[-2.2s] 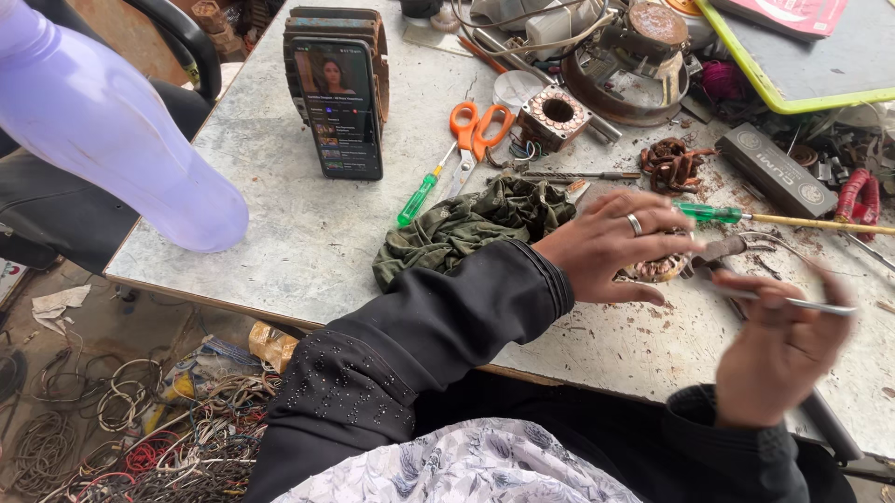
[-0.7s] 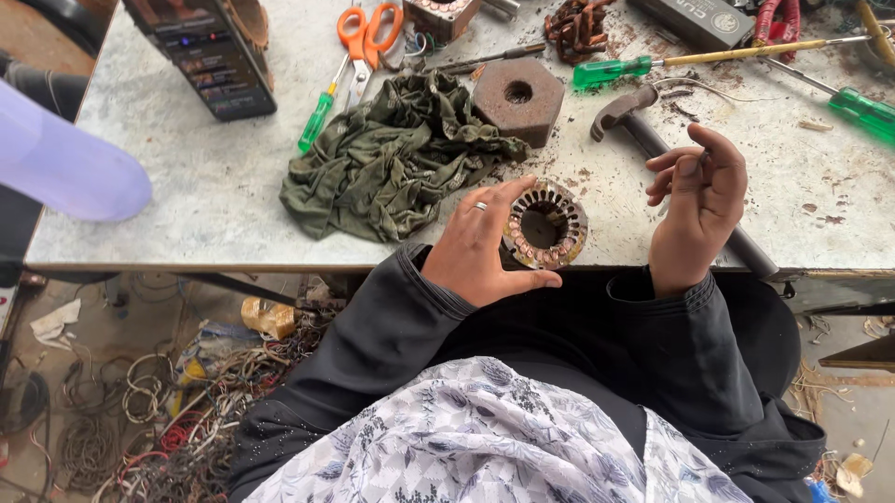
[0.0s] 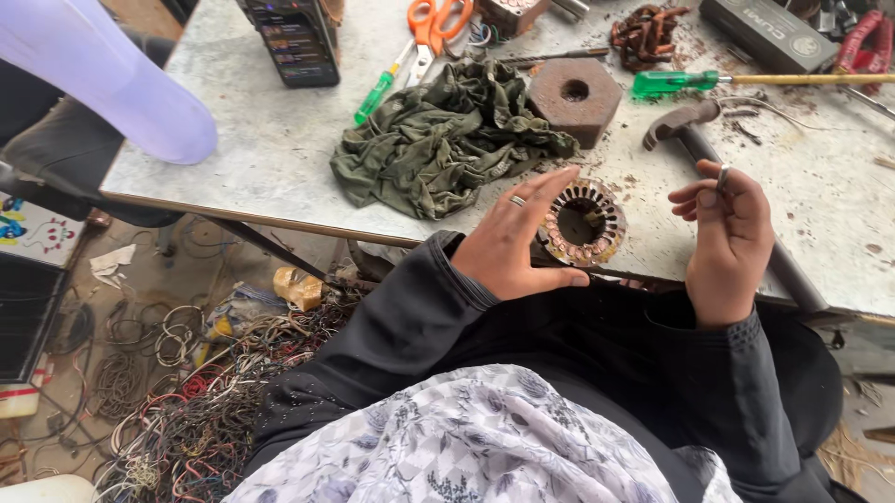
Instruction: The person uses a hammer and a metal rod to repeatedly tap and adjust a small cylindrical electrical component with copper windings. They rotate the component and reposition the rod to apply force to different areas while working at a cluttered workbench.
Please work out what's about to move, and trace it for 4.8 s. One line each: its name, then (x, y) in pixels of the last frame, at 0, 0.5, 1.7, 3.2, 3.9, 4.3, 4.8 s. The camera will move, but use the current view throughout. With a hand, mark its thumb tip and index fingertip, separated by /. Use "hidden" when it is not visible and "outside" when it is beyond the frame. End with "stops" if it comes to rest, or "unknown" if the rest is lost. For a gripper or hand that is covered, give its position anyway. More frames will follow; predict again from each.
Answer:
round slotted stator with copper windings: (582, 222) (587, 226) (585, 242) (594, 222) (583, 212) stops
thin metal rod: (722, 179) (712, 182) (730, 208) (639, 258) (641, 253) (642, 254) (637, 260)
claw hammer: (713, 170) (713, 170) (713, 170) (707, 164) (764, 284) (819, 285) (886, 307)
left hand: (583, 282)/(570, 169) (588, 283)/(569, 171) (573, 300)/(583, 191) (638, 272)/(649, 251) (635, 273)/(628, 255) (636, 273)/(625, 255) (635, 274)/(634, 253)
right hand: (708, 181)/(705, 162) (700, 190)/(695, 171) (721, 190)/(731, 178) (716, 196)/(735, 154) (810, 387)/(819, 349) (868, 400)/(876, 370) (882, 398)/outside

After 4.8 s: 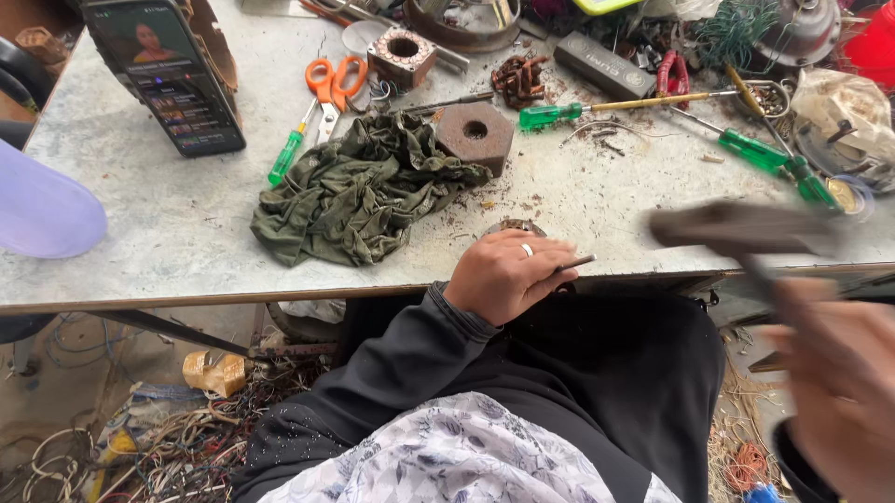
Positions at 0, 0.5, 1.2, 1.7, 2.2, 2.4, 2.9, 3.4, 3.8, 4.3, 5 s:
round slotted stator with copper windings: (516, 233) (517, 225) (528, 239) (531, 250) (529, 246) (528, 245) (523, 244) (521, 242) (518, 244) (523, 239) (527, 241)
thin metal rod: (573, 264) (575, 256) (570, 265) (572, 257) (583, 268) (557, 239) (559, 262) (558, 267) (563, 273) (565, 268) (571, 266)
claw hammer: (755, 265) (862, 250) (616, 207) (597, 203) (597, 203) (597, 203) (597, 203) (597, 203) (623, 187) (754, 291) (846, 213)
left hand: (574, 276)/(569, 259) (572, 270)/(572, 251) (571, 283)/(581, 263) (573, 280)/(575, 257) (594, 275)/(604, 255) (566, 269)/(573, 242) (563, 279)/(568, 257) (560, 284)/(567, 252) (566, 287)/(570, 262) (566, 281)/(568, 264) (572, 281)/(569, 268)
right hand: (771, 337)/(774, 299) (801, 347)/(809, 297) (631, 240)/(623, 198) (527, 312)/(536, 202) (530, 292)/(530, 226) (524, 304)/(530, 229) (528, 293)/(531, 213) (599, 244)/(612, 193) (649, 230)/(653, 204) (746, 353)/(783, 296) (748, 337)/(783, 284)

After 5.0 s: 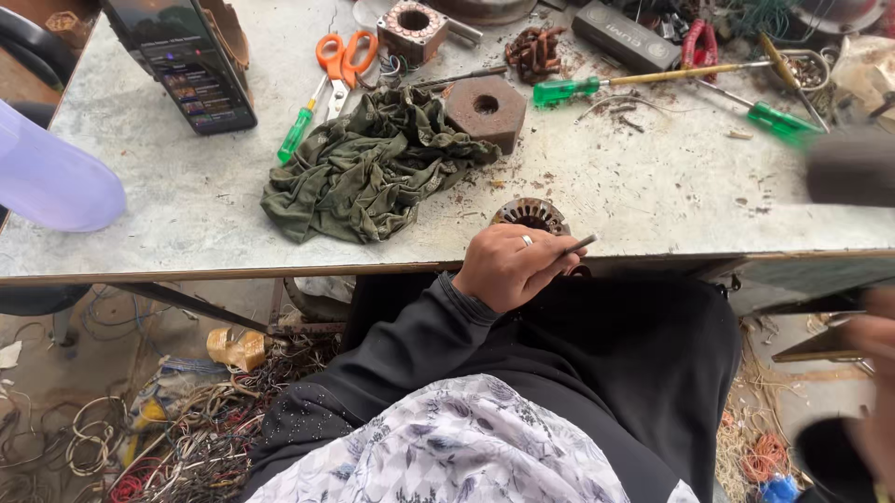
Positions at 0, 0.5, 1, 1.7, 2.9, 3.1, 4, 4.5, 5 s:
round slotted stator with copper windings: (530, 221) (538, 221) (537, 207) (544, 210) (546, 200) (551, 202) (546, 196) stops
thin metal rod: (575, 246) (578, 254) (567, 211) (580, 238) (565, 207) (564, 207) (573, 219) (577, 222) (580, 220)
claw hammer: (860, 182) (680, 248) (770, 255) (737, 220) (613, 174) (608, 169) (764, 180) outside (656, 210)
left hand: (576, 262)/(572, 249) (582, 263)/(581, 244) (572, 232)/(579, 218) (584, 247)/(582, 232) (574, 232)/(567, 221) (574, 232)/(580, 217) (575, 239)/(580, 220) stops
right hand: (758, 319)/(797, 263) (766, 298)/(803, 245) (766, 319)/(795, 260) (700, 321)/(700, 248) (623, 192)/(608, 155) (613, 184)/(606, 151) (750, 231)/(791, 162) (735, 290)/(719, 218) (720, 283)/(714, 232)

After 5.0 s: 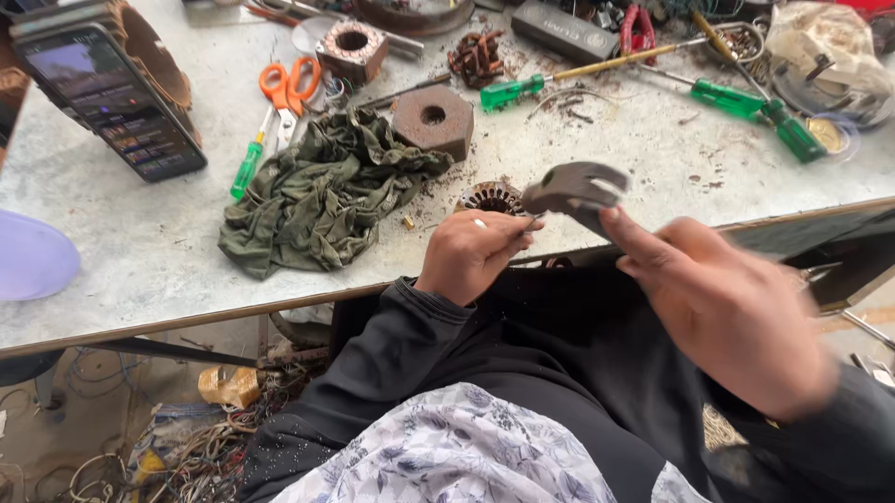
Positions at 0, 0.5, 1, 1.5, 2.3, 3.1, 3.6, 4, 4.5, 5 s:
thin metal rod: (531, 222) (516, 224) (517, 222) (518, 201) (518, 212) (516, 215) (520, 218) (533, 217) (525, 229) (510, 210)
claw hammer: (594, 207) (637, 168) (560, 156) (584, 166) (572, 163) (656, 193) (651, 202) (602, 213) (648, 223) (839, 224)
left hand: (530, 243)/(534, 226) (529, 234)/(531, 217) (527, 241)/(513, 230) (528, 225)/(537, 201) (517, 230)/(532, 213) (518, 233)/(525, 217) (521, 238)/(527, 219) (528, 241)/(536, 222) (524, 243)/(530, 225) (515, 233)/(525, 223)
right hand: (670, 270)/(655, 222) (642, 232)/(640, 171) (559, 172)/(547, 135) (507, 264)/(501, 189) (587, 182)/(587, 149) (668, 264)/(682, 191) (665, 270)/(681, 203) (711, 276)/(729, 228) (793, 300)/(789, 289) (823, 322)/(820, 346)

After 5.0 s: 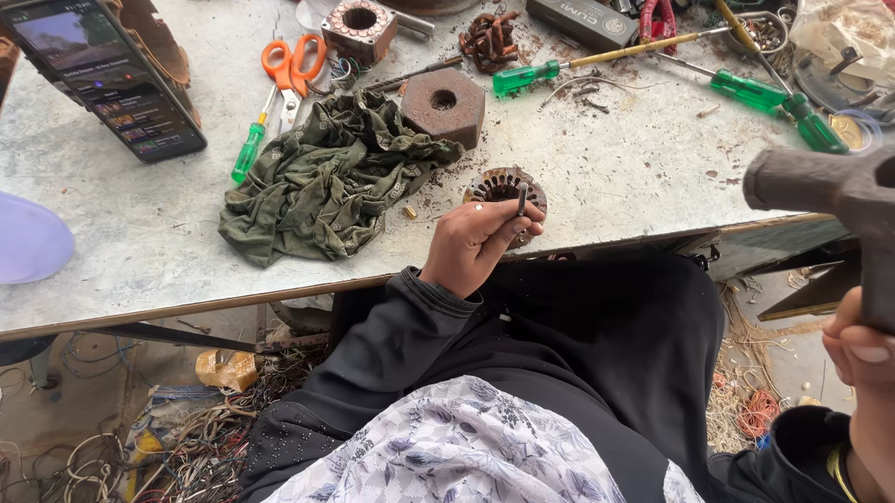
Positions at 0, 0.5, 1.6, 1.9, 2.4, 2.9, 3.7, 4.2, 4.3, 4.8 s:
thin metal rod: (522, 201) (530, 210) (508, 210) (508, 207) (531, 213) (533, 205) (540, 209) (521, 205) (517, 217) (509, 209)
claw hammer: (860, 224) (728, 241) (676, 186) (720, 182) outside outside outside (659, 172) (615, 172) (576, 154)
right hand: (838, 323)/(833, 347) (763, 333)/(774, 266) (667, 282)/(677, 213) (705, 296)/(747, 223) (664, 308)/(647, 237) (675, 301)/(657, 237) (672, 306)/(661, 233) (673, 236)/(678, 176) (635, 220)/(626, 172) (589, 173)/(585, 146)

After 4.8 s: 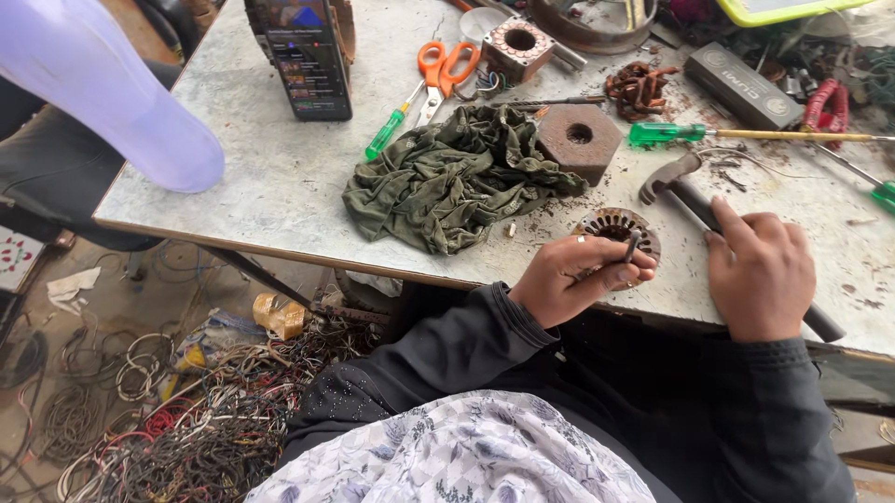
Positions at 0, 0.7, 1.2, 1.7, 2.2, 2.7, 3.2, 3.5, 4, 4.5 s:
thin metal rod: (631, 250) (621, 242) (640, 254) (648, 256) (652, 247) (664, 249) (644, 245) (640, 243) (647, 257) (644, 259)
claw hammer: (706, 212) (700, 212) (700, 207) (696, 205) (698, 205) (707, 213) (881, 259) (865, 271) (801, 285) outside
right hand: (712, 234)/(717, 206) (712, 238)/(720, 214) (713, 232)/(725, 212) (708, 228)/(718, 209) (710, 232)/(721, 208) (714, 234)/(758, 188) (833, 296)/(857, 269) (822, 314)/(834, 289) (788, 342)/(832, 291) (862, 372)/outside

